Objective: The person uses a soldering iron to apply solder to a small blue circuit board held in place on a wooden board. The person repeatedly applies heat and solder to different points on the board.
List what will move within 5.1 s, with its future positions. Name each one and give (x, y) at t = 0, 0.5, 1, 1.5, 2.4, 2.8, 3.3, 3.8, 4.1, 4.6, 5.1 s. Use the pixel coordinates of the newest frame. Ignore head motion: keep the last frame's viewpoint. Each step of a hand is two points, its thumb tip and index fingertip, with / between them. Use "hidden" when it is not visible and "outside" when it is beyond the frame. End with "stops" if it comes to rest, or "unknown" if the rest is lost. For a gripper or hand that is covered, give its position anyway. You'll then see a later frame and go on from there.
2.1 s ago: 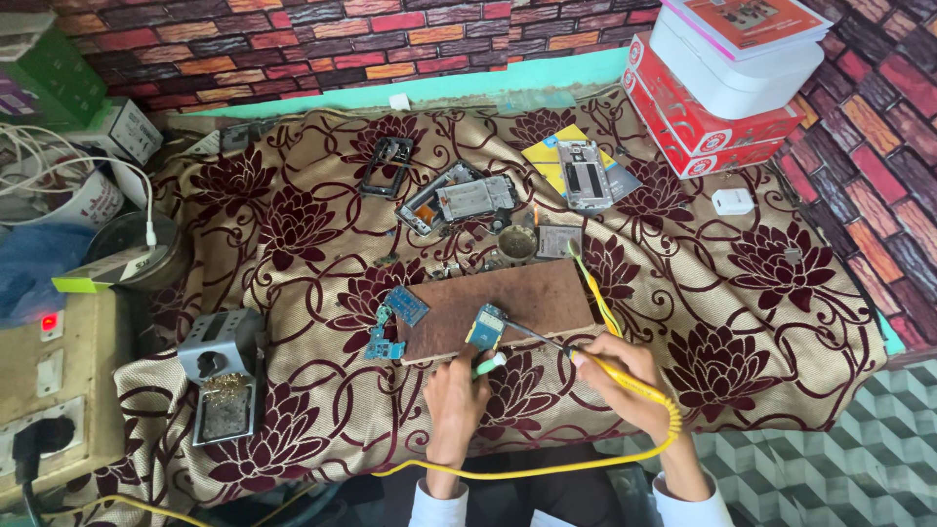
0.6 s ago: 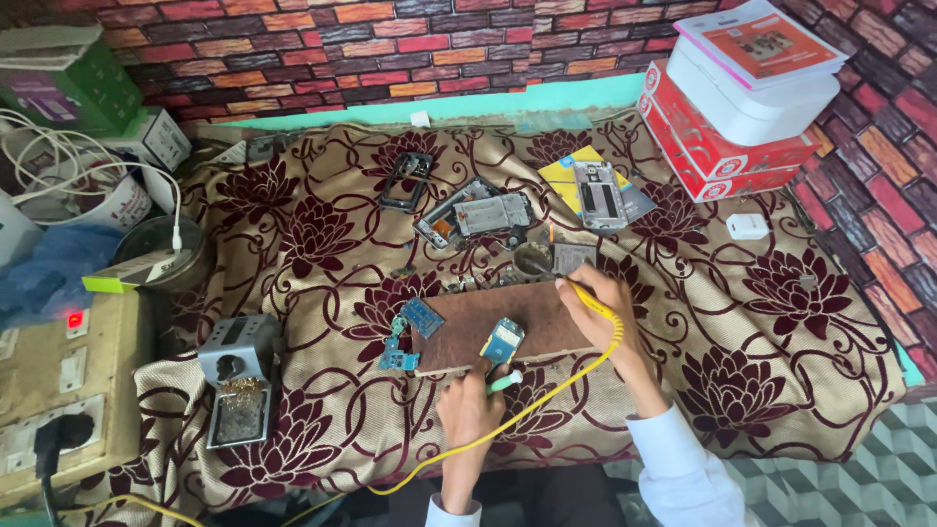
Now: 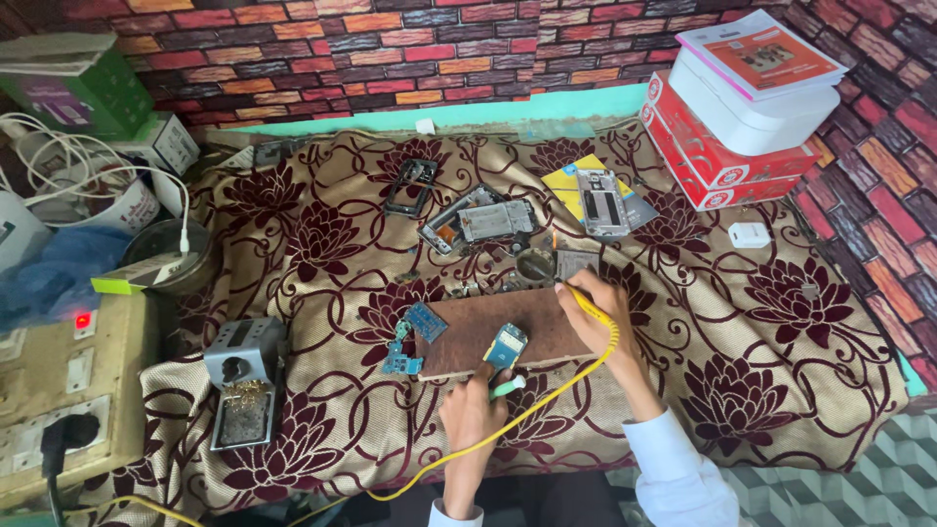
yellow soldering iron: (575, 296) (578, 295) (577, 298) (601, 372) (589, 404) (584, 409) stops
right hand: (563, 287)/(569, 294) (566, 283)/(571, 291) (562, 287)/(566, 296) (607, 382)/(606, 387) (594, 412)/(592, 408) (586, 415)/(590, 408) (589, 414)/(587, 420) (581, 419)/(584, 410) (580, 419)/(582, 414) stops

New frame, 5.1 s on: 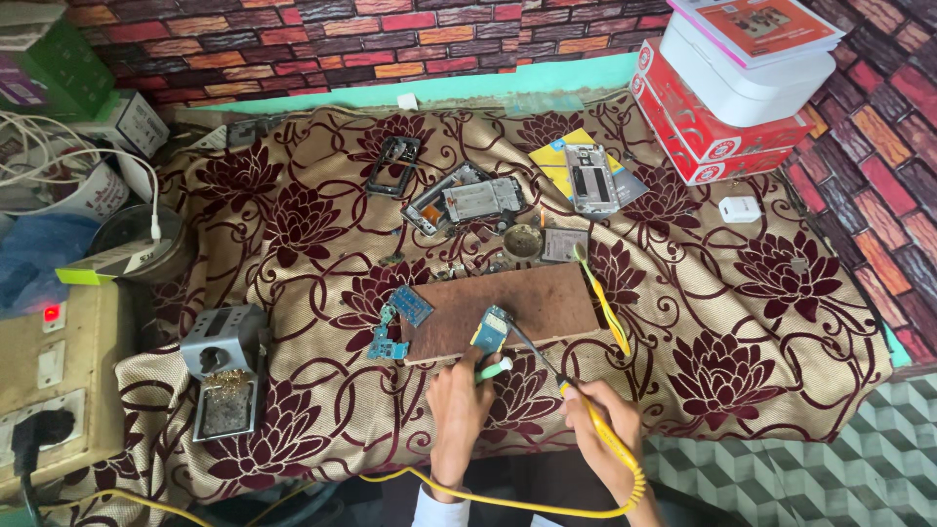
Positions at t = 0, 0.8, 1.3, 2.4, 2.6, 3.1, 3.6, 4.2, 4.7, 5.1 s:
yellow soldering iron: (567, 388) (568, 388) (571, 387) (578, 388) (574, 392) (579, 386) (557, 397) (587, 374) (577, 381) (564, 395)
right hand: (570, 397)/(570, 397) (568, 401)/(572, 393) (571, 398)/(573, 392) (583, 393)/(580, 400) (578, 399)/(576, 396) (583, 390)/(581, 398) (551, 405)/(560, 398) (595, 373)/(587, 386) (580, 385)/(578, 390) (563, 403)/(571, 391)

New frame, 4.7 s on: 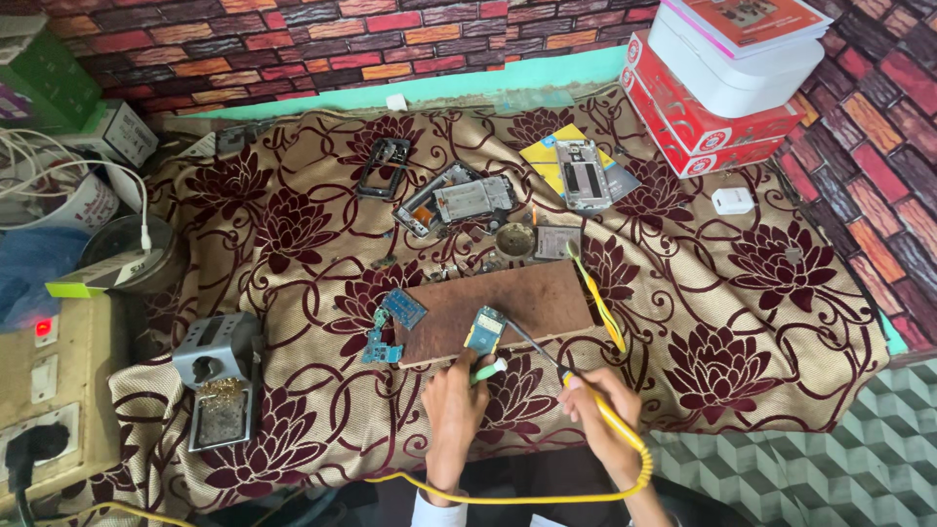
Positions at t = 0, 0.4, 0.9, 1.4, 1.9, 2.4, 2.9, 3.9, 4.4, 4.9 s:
yellow soldering iron: (571, 381) (558, 395) (572, 383) (574, 398) (561, 401) (558, 407) (566, 401) (564, 390) stops
right hand: (574, 385)/(573, 390) (557, 403)/(565, 392) (577, 388)/(575, 392) (580, 407)/(578, 405) (563, 413)/(565, 403) (553, 416)/(564, 402) (568, 407)/(568, 399) (565, 402)/(565, 391) stops

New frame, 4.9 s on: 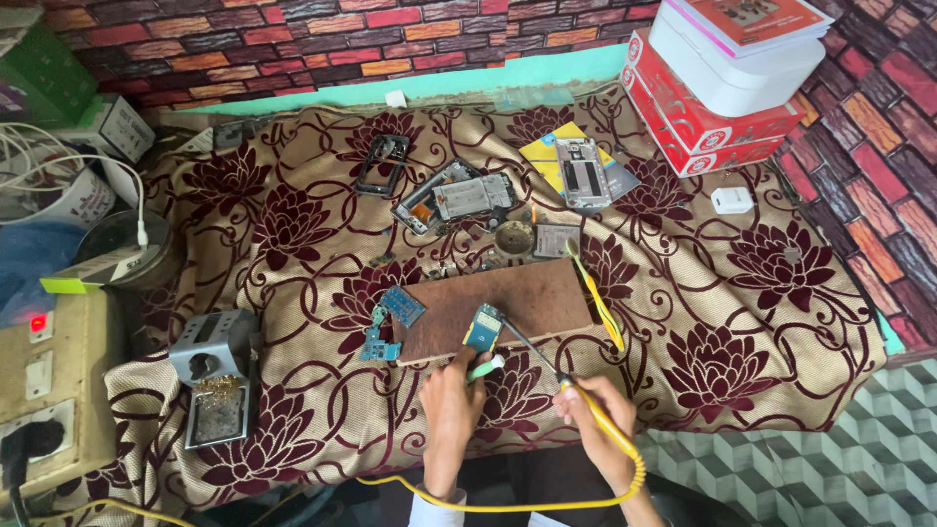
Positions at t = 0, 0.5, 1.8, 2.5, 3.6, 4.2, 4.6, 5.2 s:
right hand: (568, 395)/(567, 387) (559, 401)/(561, 390) (573, 401)/(578, 390) (565, 407)/(568, 397) (578, 387)/(575, 398) (577, 387)/(579, 387) (583, 379)/(583, 395) (569, 384)/(572, 382)

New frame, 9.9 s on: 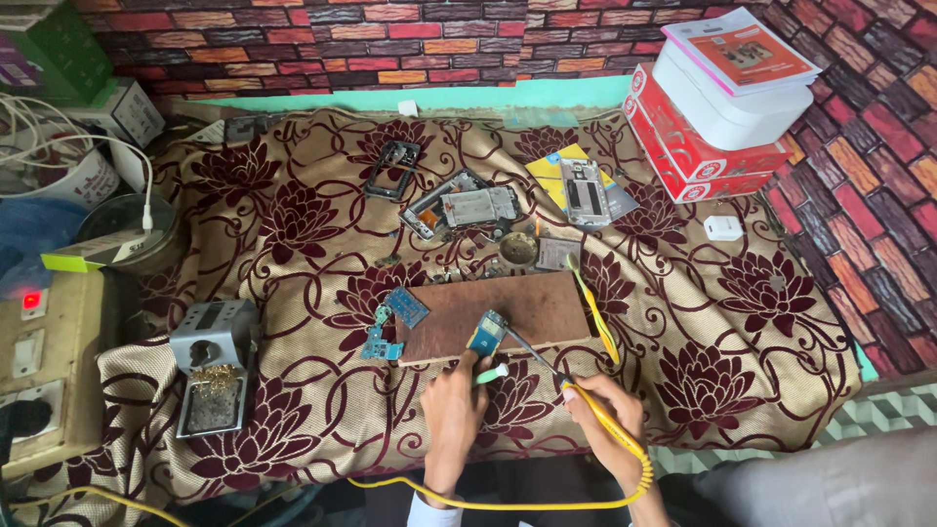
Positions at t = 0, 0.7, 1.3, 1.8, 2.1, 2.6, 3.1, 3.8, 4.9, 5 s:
yellow soldering iron: (568, 386) (570, 387) (569, 385) (572, 384) (579, 383) (569, 388) (553, 397) (539, 405) (557, 389) (557, 387)
right hand: (572, 396)/(571, 387) (573, 392)/(572, 396) (573, 393)/(571, 393) (577, 388)/(574, 398) (586, 389)/(583, 391) (575, 392)/(574, 398) (550, 401)/(556, 403) (534, 412)/(539, 402) (559, 391)/(563, 397) (558, 391)/(564, 397)

